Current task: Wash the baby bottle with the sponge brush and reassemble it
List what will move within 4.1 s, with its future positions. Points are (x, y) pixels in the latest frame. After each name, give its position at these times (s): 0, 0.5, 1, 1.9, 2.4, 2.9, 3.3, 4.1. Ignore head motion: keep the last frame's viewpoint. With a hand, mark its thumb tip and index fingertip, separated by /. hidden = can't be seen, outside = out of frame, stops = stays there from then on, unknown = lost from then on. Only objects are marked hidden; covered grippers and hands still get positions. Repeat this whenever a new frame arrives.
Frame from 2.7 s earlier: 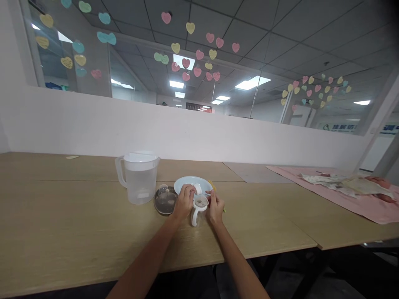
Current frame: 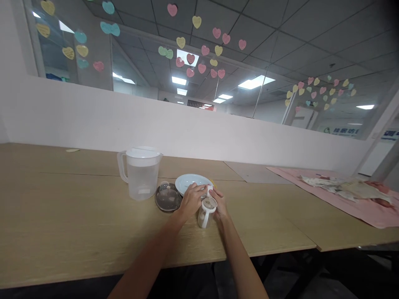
left hand: (200, 194)/(212, 191) (204, 195)/(212, 189) (203, 193)/(208, 185) (203, 203)/(212, 198) (206, 201)/(208, 198) (204, 197)/(203, 193) (203, 199)/(203, 192) (202, 199)/(202, 194)

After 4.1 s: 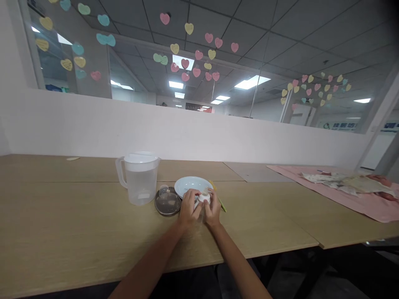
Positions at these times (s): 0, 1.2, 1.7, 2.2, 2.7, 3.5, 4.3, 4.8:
right hand: (205, 200)/(207, 190) (210, 201)/(206, 195) (207, 200)/(208, 196) (210, 200)/(206, 194) (211, 199)/(207, 197) stops

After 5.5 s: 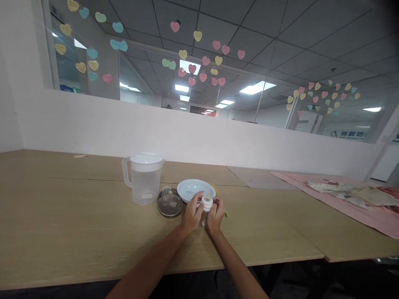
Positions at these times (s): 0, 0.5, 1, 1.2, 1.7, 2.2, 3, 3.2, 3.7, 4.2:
clear baby bottle with white handle: (205, 213) (205, 213) (205, 214) (205, 213) (205, 213) (205, 213) (204, 212) (203, 212) (200, 210) (197, 210)
left hand: (204, 203)/(206, 194) (205, 204)/(208, 196) (205, 205)/(205, 197) (208, 207)/(205, 197) (206, 206)/(201, 194) (206, 206)/(202, 195) (204, 205)/(202, 193) (200, 202)/(200, 192) (172, 192)/(170, 184) (175, 199)/(172, 192)
right hand: (214, 205)/(212, 202) (214, 204)/(212, 202) (214, 204)/(212, 202) (214, 204)/(210, 200) (213, 204)/(210, 198) (213, 204)/(210, 198) (212, 202)/(208, 198) (212, 202)/(208, 199) (211, 200)/(208, 198) (208, 199)/(203, 203)

